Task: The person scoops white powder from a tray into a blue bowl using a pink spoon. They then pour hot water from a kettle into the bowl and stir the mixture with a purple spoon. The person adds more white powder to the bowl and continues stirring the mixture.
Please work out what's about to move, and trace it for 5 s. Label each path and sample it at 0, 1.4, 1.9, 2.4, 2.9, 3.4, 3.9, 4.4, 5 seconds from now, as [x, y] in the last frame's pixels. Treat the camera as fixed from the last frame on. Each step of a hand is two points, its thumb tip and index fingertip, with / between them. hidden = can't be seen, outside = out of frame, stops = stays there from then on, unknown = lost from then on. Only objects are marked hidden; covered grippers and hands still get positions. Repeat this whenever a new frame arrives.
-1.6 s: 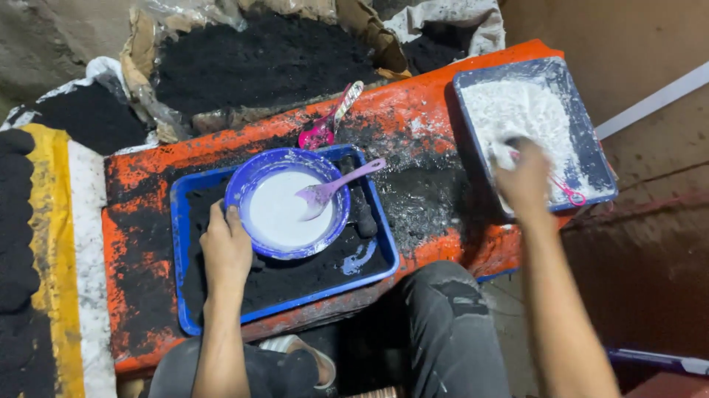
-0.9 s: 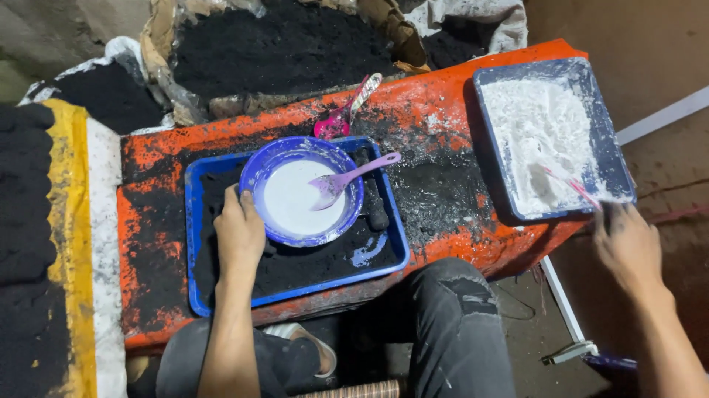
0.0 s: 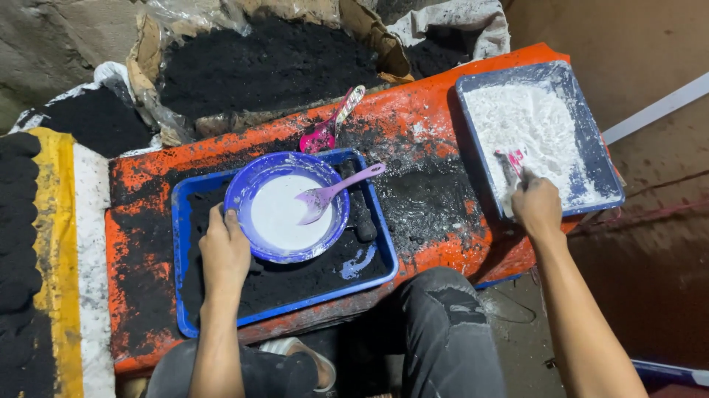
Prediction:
pink measuring spoon: [516, 163] [341, 185] [327, 185] [525, 162] [508, 168] [527, 163] [340, 182] [402, 151] [522, 185]
right hand: [514, 191]/[515, 182] [383, 205]/[381, 190] [368, 207]/[363, 187] [538, 183]/[544, 182] [519, 180]/[523, 178] [538, 179]/[542, 179] [380, 193]/[376, 180] [439, 177]/[441, 165] [508, 198]/[526, 190]

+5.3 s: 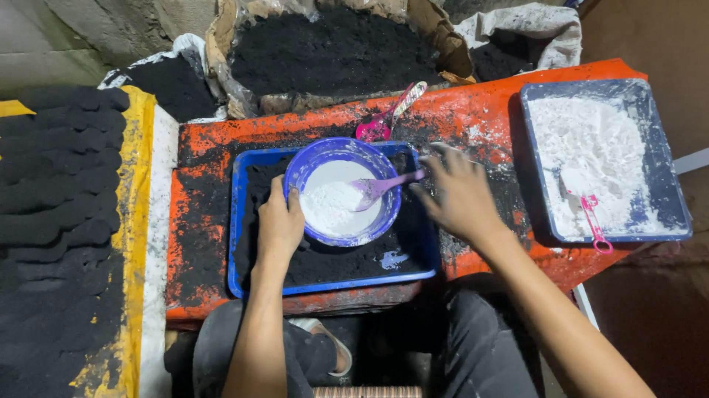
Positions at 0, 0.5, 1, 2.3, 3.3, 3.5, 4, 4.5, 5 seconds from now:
purple mixing spoon: [390, 184] [363, 178] [365, 196] [364, 186] [386, 176] [374, 168] [384, 202] [377, 213] [374, 220]
left hand: [294, 189]/[289, 179] [289, 190]/[288, 179] [289, 189]/[288, 180] [286, 198]/[286, 186] [294, 203]/[289, 194] stops
right hand: [420, 193]/[422, 162] [381, 178]/[380, 177] [376, 204]/[374, 185] [388, 190]/[383, 170] [398, 179]/[398, 165] [400, 170]/[400, 172] [395, 213]/[405, 202] [381, 221]/[391, 212] [377, 221]/[387, 214]

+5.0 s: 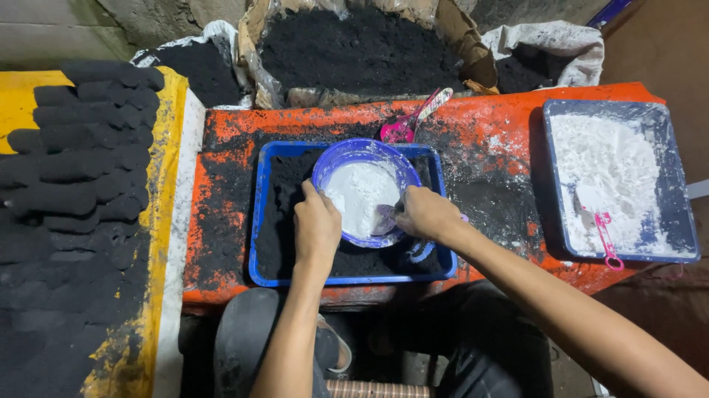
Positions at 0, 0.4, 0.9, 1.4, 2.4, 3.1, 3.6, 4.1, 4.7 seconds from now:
purple mixing spoon: [397, 218] [391, 214] [386, 214] [368, 199] [392, 190] [393, 186] [389, 167] [385, 168] [378, 167]
left hand: [318, 195]/[311, 187] [318, 194]/[308, 185] [317, 194]/[307, 185] [318, 194]/[309, 186] [316, 189]/[306, 181] [315, 188]/[307, 182] [316, 190]/[306, 179] [317, 189]/[312, 178] [319, 185]/[309, 172]
right hand: [399, 220]/[408, 214] [397, 219]/[403, 214] [390, 219]/[398, 217] [361, 203]/[368, 190] [394, 186]/[394, 187] [409, 190]/[414, 190] [404, 187]/[408, 187] [385, 179]/[387, 171] [376, 172]/[374, 171]

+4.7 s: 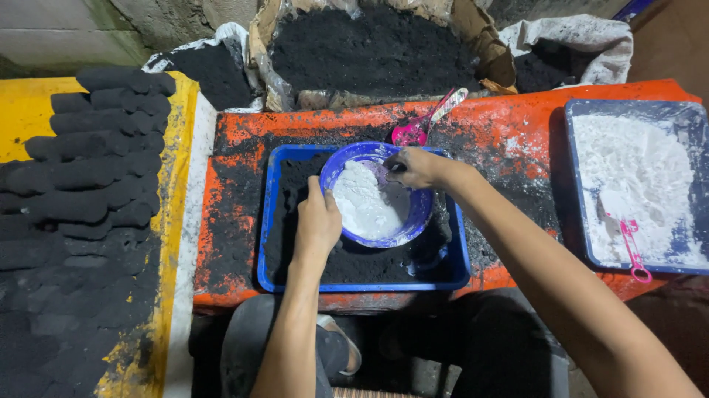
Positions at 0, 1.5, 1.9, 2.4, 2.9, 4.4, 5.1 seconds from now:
purple mixing spoon: [390, 171] [370, 183] [365, 194] [374, 219] [393, 224] [407, 220] [398, 218]
left hand: [329, 192]/[319, 178] [323, 210]/[319, 192] [322, 208]/[318, 194] [324, 207]/[322, 195] stops
right hand: [388, 177]/[386, 175] [377, 192]/[372, 182] [383, 201]/[388, 204] [407, 228]/[388, 217] [431, 234]/[407, 225] [413, 219]/[416, 219] [404, 221]/[412, 222]

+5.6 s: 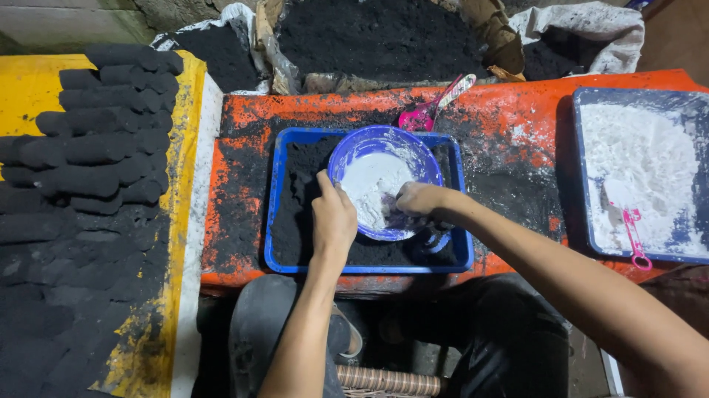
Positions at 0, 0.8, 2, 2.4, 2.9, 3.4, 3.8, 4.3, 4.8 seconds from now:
purple mixing spoon: [395, 206] [382, 201] [448, 148] [440, 154] [450, 136] [424, 164] [396, 151] [392, 171] [437, 146]
right hand: [406, 216]/[412, 212] [380, 211]/[386, 214] [436, 164]/[443, 156] [417, 161]/[411, 141] [420, 163]/[432, 149] [409, 153]/[411, 148] [384, 167]/[388, 164] [384, 186]/[392, 192] [423, 159]/[408, 138]

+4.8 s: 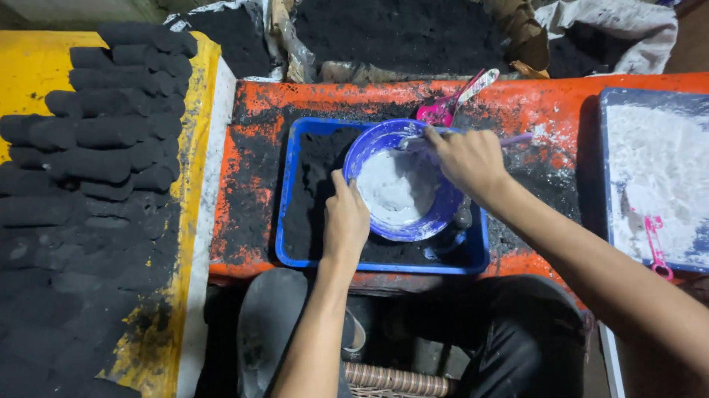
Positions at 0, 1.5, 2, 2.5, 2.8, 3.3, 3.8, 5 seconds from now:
purple mixing spoon: [460, 143] [439, 203] [469, 189] [441, 210] [411, 200] [429, 217] [421, 208] [468, 185]
right hand: [445, 156]/[429, 133] [440, 207]/[448, 210] [447, 201]/[453, 198] [427, 200]/[413, 179] [416, 187]/[414, 182] [422, 214]/[405, 191] [411, 204]/[409, 199] [443, 175]/[441, 176]

